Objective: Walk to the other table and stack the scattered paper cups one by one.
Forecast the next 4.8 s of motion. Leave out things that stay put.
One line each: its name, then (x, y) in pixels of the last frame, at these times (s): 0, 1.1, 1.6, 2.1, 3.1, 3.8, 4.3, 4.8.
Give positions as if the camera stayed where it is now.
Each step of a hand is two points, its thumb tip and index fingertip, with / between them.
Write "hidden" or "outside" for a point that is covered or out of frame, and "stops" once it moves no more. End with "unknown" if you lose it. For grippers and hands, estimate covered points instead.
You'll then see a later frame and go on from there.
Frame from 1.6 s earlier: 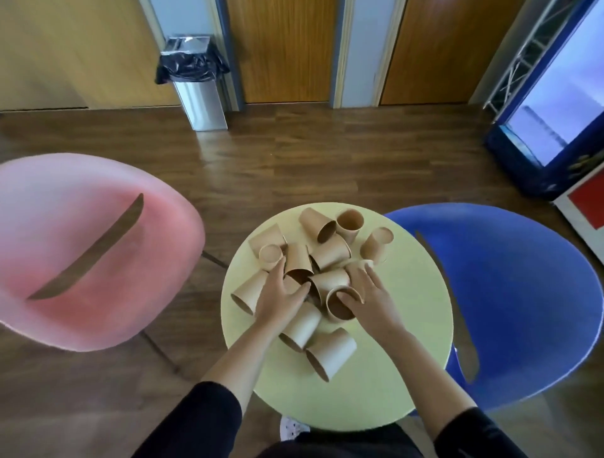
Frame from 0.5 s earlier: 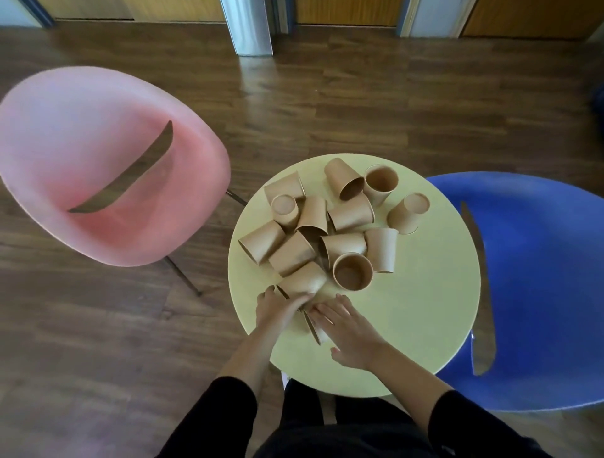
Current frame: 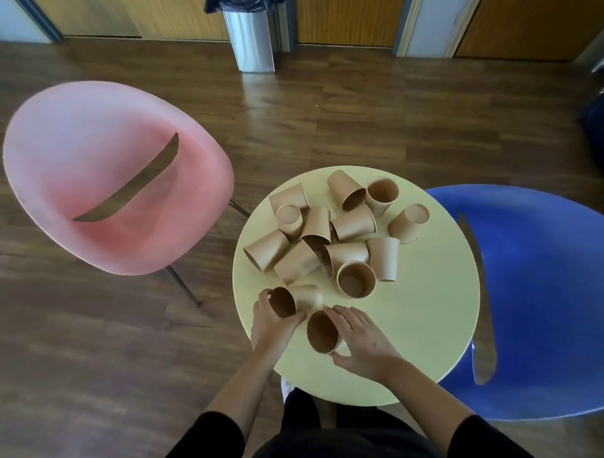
brown paper cup: (294, 300) (311, 305) (308, 311) (309, 311) (317, 304) stops
brown paper cup: (328, 331) (345, 308) (317, 303) (317, 303) (323, 298) hidden hidden hidden
brown paper cup: (356, 280) (356, 280) (356, 280) (352, 280) (353, 272) (327, 299) stops
left hand: (307, 311)/(276, 290) (328, 331)/(311, 290) (322, 333)/(312, 294) (332, 333)/(312, 291) (335, 325)/(318, 289) (330, 325)/(322, 290) (338, 329)/(321, 290) (338, 328)/(321, 289)
right hand: (331, 357)/(323, 309) (337, 332)/(346, 283) (316, 326)/(321, 278) (342, 295)/(359, 252) (343, 291)/(362, 244) (320, 316)/(332, 270) (377, 242)/(407, 232) (376, 245)/(402, 237)

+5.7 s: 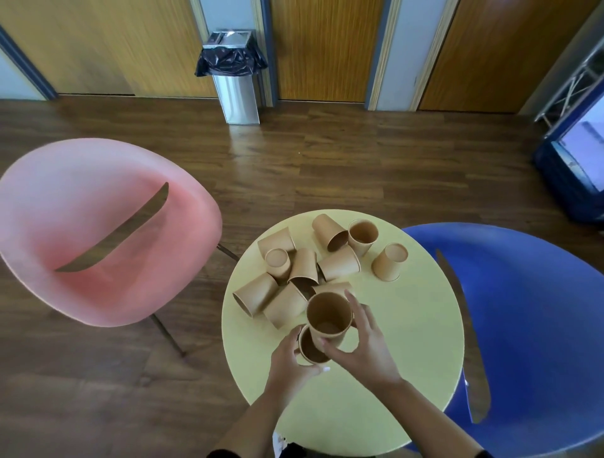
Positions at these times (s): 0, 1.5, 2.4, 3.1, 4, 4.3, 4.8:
brown paper cup: (310, 353) (310, 353) (311, 352) (310, 353) (269, 351) (255, 350) (253, 348)
brown paper cup: (329, 316) (319, 336) (316, 338) hidden hidden hidden hidden
brown paper cup: (334, 289) (326, 300) (331, 288) (316, 336) (276, 342) (262, 340) (262, 338)
left hand: (331, 372)/(312, 334) (326, 376)/(309, 333) (328, 373)/(312, 332) (322, 371)/(314, 343) (284, 371)/(267, 332) (266, 369)/(252, 332) (268, 364)/(253, 329)
right hand: (318, 344)/(343, 291) (327, 319)/(323, 275) (333, 304)/(344, 273) (317, 356)/(330, 311) (299, 282)/(303, 300) (294, 291)/(299, 304) (310, 297)/(313, 313)

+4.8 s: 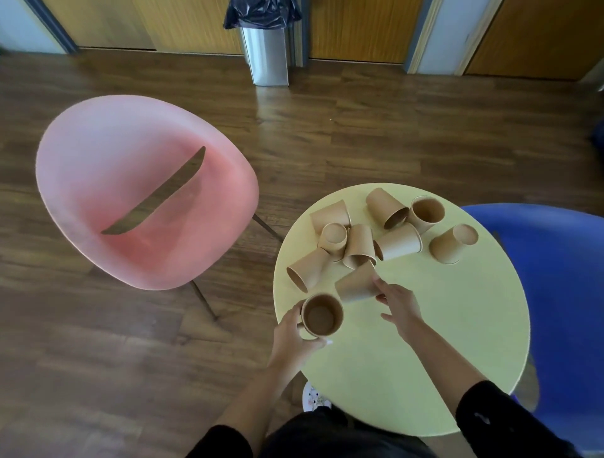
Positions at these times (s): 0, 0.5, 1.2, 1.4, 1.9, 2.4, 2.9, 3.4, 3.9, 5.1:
brown paper cup: (315, 325) (317, 325) (316, 323) (315, 322) (315, 323) (316, 324) (315, 324) (317, 322) (330, 319) (341, 315)
brown paper cup: (359, 283) (339, 288) (322, 313) (321, 313) (322, 314) (323, 315) (322, 315) (324, 313) (337, 314) hidden
brown paper cup: (309, 270) (309, 270) (309, 270) (309, 270) (304, 273) (303, 276) (301, 276) (284, 252) (331, 279) (339, 306)
left hand: (332, 343)/(313, 305) (334, 342)/(311, 303) (332, 341)/(312, 305) (332, 341)/(312, 306) (332, 343)/(310, 305) (332, 343)/(311, 303) (331, 343)/(311, 303) (332, 342)/(314, 302) (341, 337)/(326, 310) (353, 336)/(341, 300)
right hand: (374, 277)/(375, 293) (348, 310)/(354, 292) (331, 332)/(336, 287) (330, 333)/(335, 288) (314, 270)/(295, 240) (315, 274)/(294, 259) (311, 274)/(293, 264) (292, 262)/(288, 228) (341, 296)/(358, 251) (356, 331)/(366, 289)

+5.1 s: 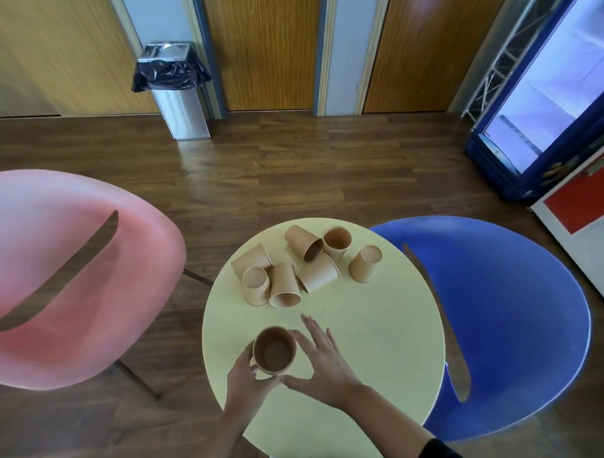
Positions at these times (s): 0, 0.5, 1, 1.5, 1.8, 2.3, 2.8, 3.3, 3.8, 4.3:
brown paper cup: (270, 361) (301, 343) (329, 315) (332, 311) (328, 317) (317, 342) (315, 349) (313, 340) (301, 319) (299, 316)
brown paper cup: (275, 349) (306, 333) (334, 307) (336, 303) (332, 309) (321, 332) hidden hidden hidden hidden
brown paper cup: (365, 263) (365, 263) (365, 264) (376, 254) (389, 251) (340, 276) (326, 319) (318, 328) (304, 310) (304, 307)
left hand: (285, 380)/(268, 345) (317, 363)/(300, 329) (343, 333)/(324, 300) (345, 327)/(326, 296) (342, 336)/(326, 303) (332, 364)/(315, 325) (337, 364)/(313, 324) (332, 356)/(315, 321) (318, 335)/(300, 304) (316, 332)/(299, 303)
right hand: (279, 376)/(287, 329) (368, 260)/(385, 255) (354, 243)/(375, 242) (378, 240)/(384, 248) (396, 243)/(399, 247) (354, 284)/(337, 281) (327, 346)/(327, 302) (320, 344)/(317, 308) (323, 251)/(338, 271) (327, 266)/(330, 277)

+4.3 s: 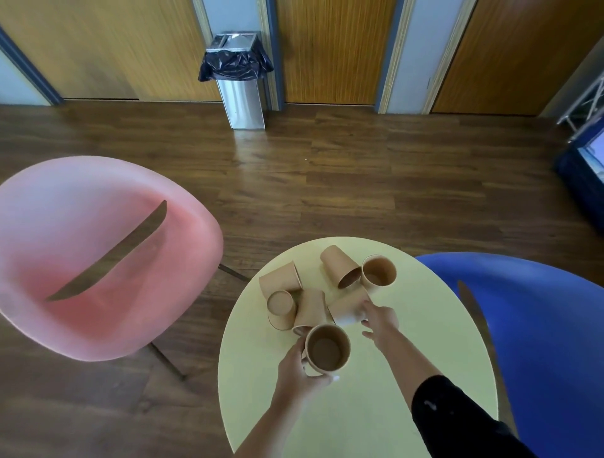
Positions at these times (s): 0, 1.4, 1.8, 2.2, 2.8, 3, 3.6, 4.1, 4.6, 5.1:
brown paper cup: (321, 359) (321, 373) (321, 373) (321, 374) (318, 378) (308, 379) (298, 382) (304, 375) stops
brown paper cup: (350, 307) (327, 361) (327, 361) (328, 362) (324, 365) (315, 367) hidden hidden hidden hidden
brown paper cup: (377, 274) (377, 274) (377, 274) (373, 270) (377, 265) (371, 272) (315, 363) stops
brown paper cup: (341, 266) (341, 266) (341, 266) (341, 266) (341, 266) (341, 266) (341, 266) (341, 266) (358, 243) (359, 250)
left hand: (337, 382)/(323, 344) (334, 396)/(326, 359) (340, 400)/(325, 353) (339, 401)/(324, 353) (337, 402)/(321, 357) (329, 404)/(312, 363) (320, 396)/(307, 360) (321, 398)/(303, 352) stops
right hand: (362, 300)/(365, 312) (330, 388)/(341, 333) (354, 306)/(369, 281) (356, 281)/(384, 245) (366, 275)/(386, 249) (354, 286)/(375, 247) (301, 394)/(306, 333) (300, 362)/(299, 325) (362, 254)/(375, 227) (369, 264)/(378, 246)

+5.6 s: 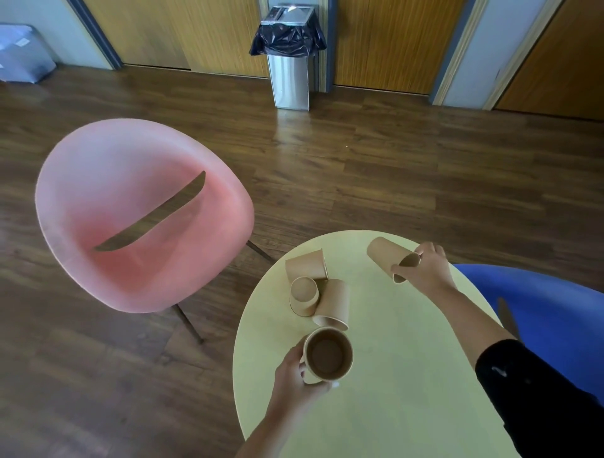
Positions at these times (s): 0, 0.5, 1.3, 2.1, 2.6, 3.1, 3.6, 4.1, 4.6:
brown paper cup: (321, 365) (312, 371) (299, 367) (290, 363) (290, 364) (288, 374) (286, 360) (261, 337) (261, 335)
brown paper cup: (328, 354) (320, 365) hidden hidden hidden hidden hidden hidden hidden
brown paper cup: (393, 259) (306, 429) (277, 395) (256, 375) (247, 390) hidden hidden hidden hidden
brown paper cup: (332, 304) (332, 304) (332, 304) (335, 305) (312, 312) (282, 362) (291, 347) (266, 324) (266, 324)
brown paper cup: (304, 296) (304, 296) (304, 296) (304, 296) (304, 296) (304, 296) (304, 296) (304, 296) (315, 302)
left hand: (337, 389)/(323, 345) (329, 393)/(317, 361) (315, 392)/(304, 348) (307, 387)/(293, 344) (317, 387)/(275, 325) (314, 378)/(298, 347) (312, 376)/(290, 328) (286, 352)/(263, 310) (286, 352)/(265, 311)
right hand: (394, 271)/(414, 254) (321, 359)/(321, 307) (301, 354)/(305, 307) (331, 324)/(339, 285) (328, 308)/(332, 291) (290, 340)/(289, 335) (298, 320)/(291, 314) (308, 275)/(318, 296) (315, 290)/(322, 304)

